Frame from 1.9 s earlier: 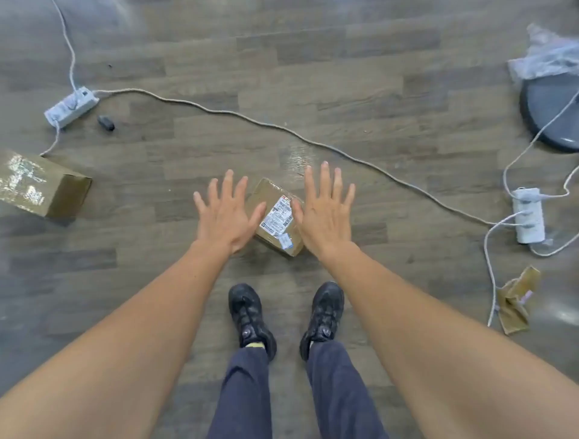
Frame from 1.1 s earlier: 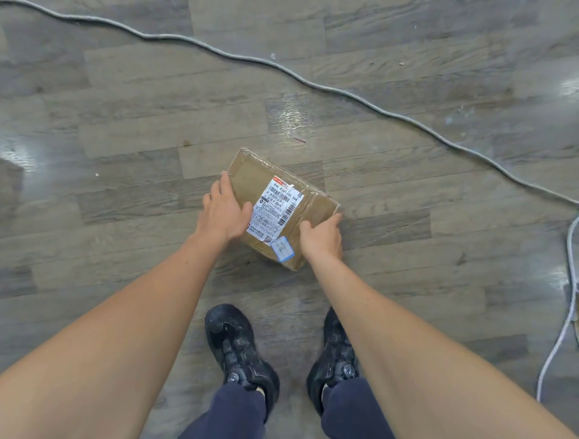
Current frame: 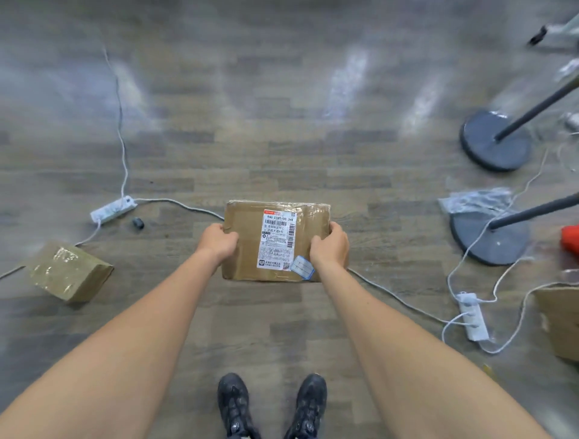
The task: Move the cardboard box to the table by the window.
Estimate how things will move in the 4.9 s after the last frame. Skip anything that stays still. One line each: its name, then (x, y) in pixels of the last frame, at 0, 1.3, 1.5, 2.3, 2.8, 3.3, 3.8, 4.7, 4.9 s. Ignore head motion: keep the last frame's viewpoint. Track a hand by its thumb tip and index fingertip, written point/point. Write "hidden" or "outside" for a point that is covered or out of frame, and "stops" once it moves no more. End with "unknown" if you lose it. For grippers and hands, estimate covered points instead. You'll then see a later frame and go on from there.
cardboard box with shipping label and blue sticker: (276, 241) hidden hidden hidden outside outside outside outside outside

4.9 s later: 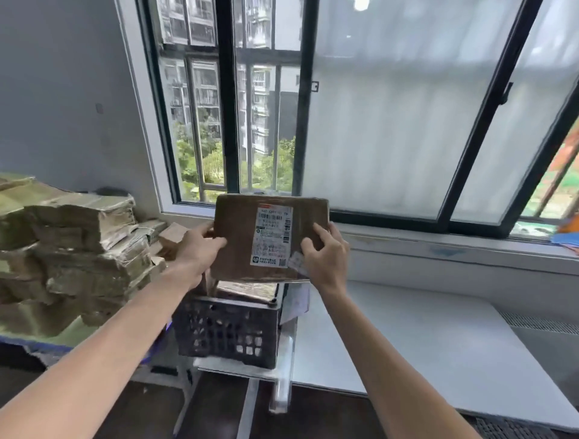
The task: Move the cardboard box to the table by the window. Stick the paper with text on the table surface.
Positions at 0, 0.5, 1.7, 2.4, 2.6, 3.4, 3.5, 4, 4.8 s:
cardboard box with shipping label and blue sticker: (270, 238) (256, 215) (250, 231) stops
left hand: (224, 238)/(223, 220) (221, 213)/(223, 201) (229, 230)/(224, 230) (253, 204)/(246, 191) (255, 206)/(248, 194) (301, 230)/(286, 219) (302, 233)/(287, 224) (316, 259)/(306, 252) (298, 307)/(291, 311)
right hand: (307, 239)/(316, 225) (283, 214)/(290, 205) (273, 219)/(274, 215) (258, 204)/(266, 190) (263, 204)/(270, 190) (301, 226)/(301, 212) (302, 230)/(301, 215) (310, 253)/(308, 239) (300, 294)/(298, 288)

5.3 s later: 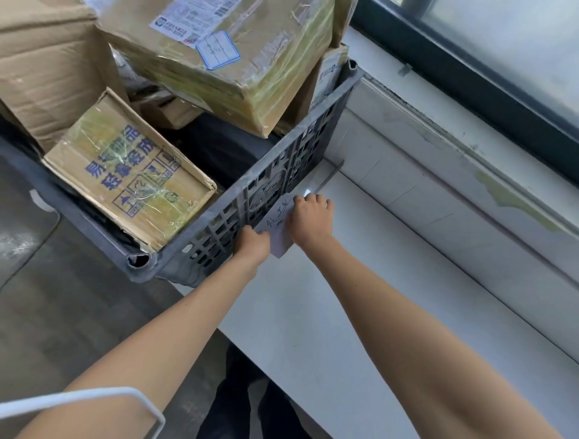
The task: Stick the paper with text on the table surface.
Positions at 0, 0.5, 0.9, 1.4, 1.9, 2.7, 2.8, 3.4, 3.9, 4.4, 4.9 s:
paper card marked 待处理: (278, 224) (337, 205) (396, 228) (376, 228) (362, 213) (367, 216) stops
paper card marked 异常: hidden hidden (276, 208) (276, 208) (276, 208) (276, 208) (276, 208) (282, 223) (296, 214) (371, 217) (422, 268)
left hand: (262, 235)/(258, 232) (303, 194)/(303, 180) (378, 202)/(377, 187) (370, 203)/(361, 190) (357, 193)/(351, 181) (332, 170)/(339, 163) (319, 178)/(323, 169) (269, 231)/(266, 229) (273, 224)/(275, 216) (360, 206)/(353, 199) (425, 250)/(427, 244)
right hand: (294, 213)/(299, 205) (383, 211)/(372, 210) (430, 257)/(417, 250) (398, 250)/(397, 250) (377, 230)/(383, 229) (367, 201)/(365, 195) (352, 188)/(348, 182) (298, 205)/(298, 207) (336, 202)/(328, 198) (422, 244)/(412, 232) (468, 303)/(464, 294)

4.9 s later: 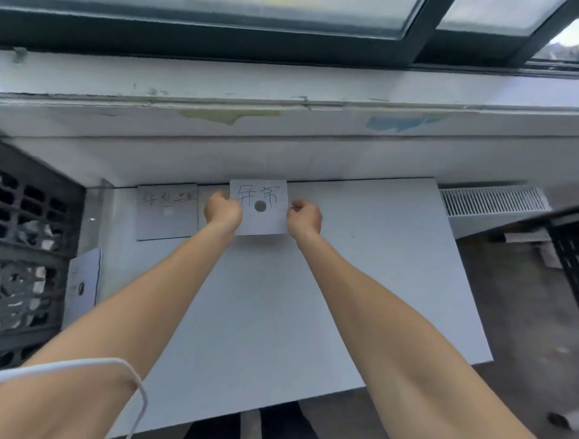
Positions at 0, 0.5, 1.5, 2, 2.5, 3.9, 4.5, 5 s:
paper card marked 处理中: (82, 288) (82, 288) (82, 288) (65, 297) (79, 279) (338, 211) (338, 202) (337, 201)
left hand: (227, 202)/(230, 194) (231, 201)/(228, 193) (25, 243)/(25, 235) (52, 321)/(63, 313) (41, 309)/(50, 305) (307, 197)/(304, 192) (317, 193)/(310, 185) (286, 183)/(288, 183)
right hand: (295, 211)/(292, 205) (288, 208)/(293, 200) (84, 213)/(90, 197) (69, 273)/(75, 268) (105, 238)/(101, 230) (369, 210)/(365, 204) (366, 201)/(364, 197) (338, 186)/(334, 181)

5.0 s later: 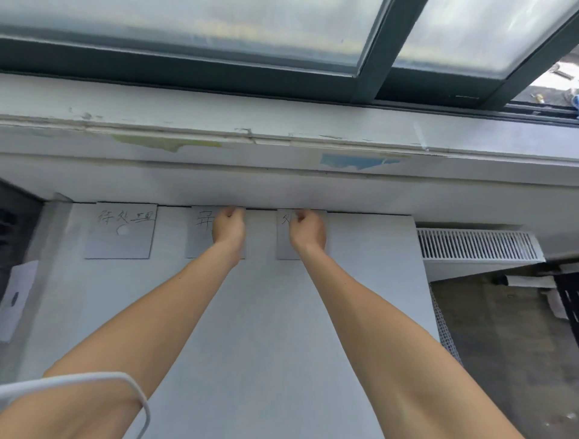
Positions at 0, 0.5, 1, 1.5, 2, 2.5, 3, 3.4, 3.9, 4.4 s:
paper card marked 已完成: (16, 299) (16, 299) (23, 298) (28, 298) (30, 278) (19, 294) (124, 241) (268, 243) (359, 243) (378, 237)
left hand: (241, 214)/(245, 213) (32, 232)/(46, 233) outside outside outside/(0, 296) outside (81, 261)/(87, 254) (246, 250)/(245, 252) (351, 241)/(337, 236) (370, 234)/(355, 227)
right hand: (297, 220)/(296, 214) (104, 210)/(112, 201) outside outside/(10, 269) (24, 262)/(39, 247) (21, 276)/(23, 282) (163, 251)/(164, 249) (304, 265)/(295, 252) (393, 259)/(393, 252) (408, 251)/(409, 244)

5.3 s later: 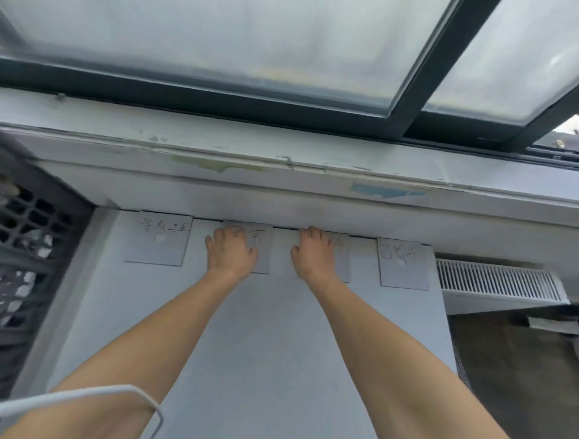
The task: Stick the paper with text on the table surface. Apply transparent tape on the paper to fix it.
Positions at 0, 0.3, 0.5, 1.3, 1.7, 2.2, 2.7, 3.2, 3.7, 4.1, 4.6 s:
transparent plastic strip: hidden hidden (34, 300) (29, 301) (31, 301) (16, 311) (139, 334) (164, 323) (170, 317) (168, 316) (155, 339)
left hand: (252, 247)/(241, 234) (159, 249)/(147, 239) (105, 257)/(92, 248) (27, 332)/(50, 332) (30, 331)/(42, 332) (51, 361)/(33, 358) (156, 340)/(159, 341) (176, 336)/(175, 344) (183, 334)/(180, 342) (185, 328)/(179, 329) (53, 320)/(56, 304)
right hand: (299, 246)/(302, 232) (212, 242)/(217, 230) (148, 246)/(156, 233) (77, 256)/(92, 249) (77, 255)/(82, 259) (79, 255)/(79, 261) (182, 272)/(183, 279) (203, 271)/(208, 274) (206, 270)/(208, 273) (202, 262)/(211, 265) (91, 260)/(99, 261)

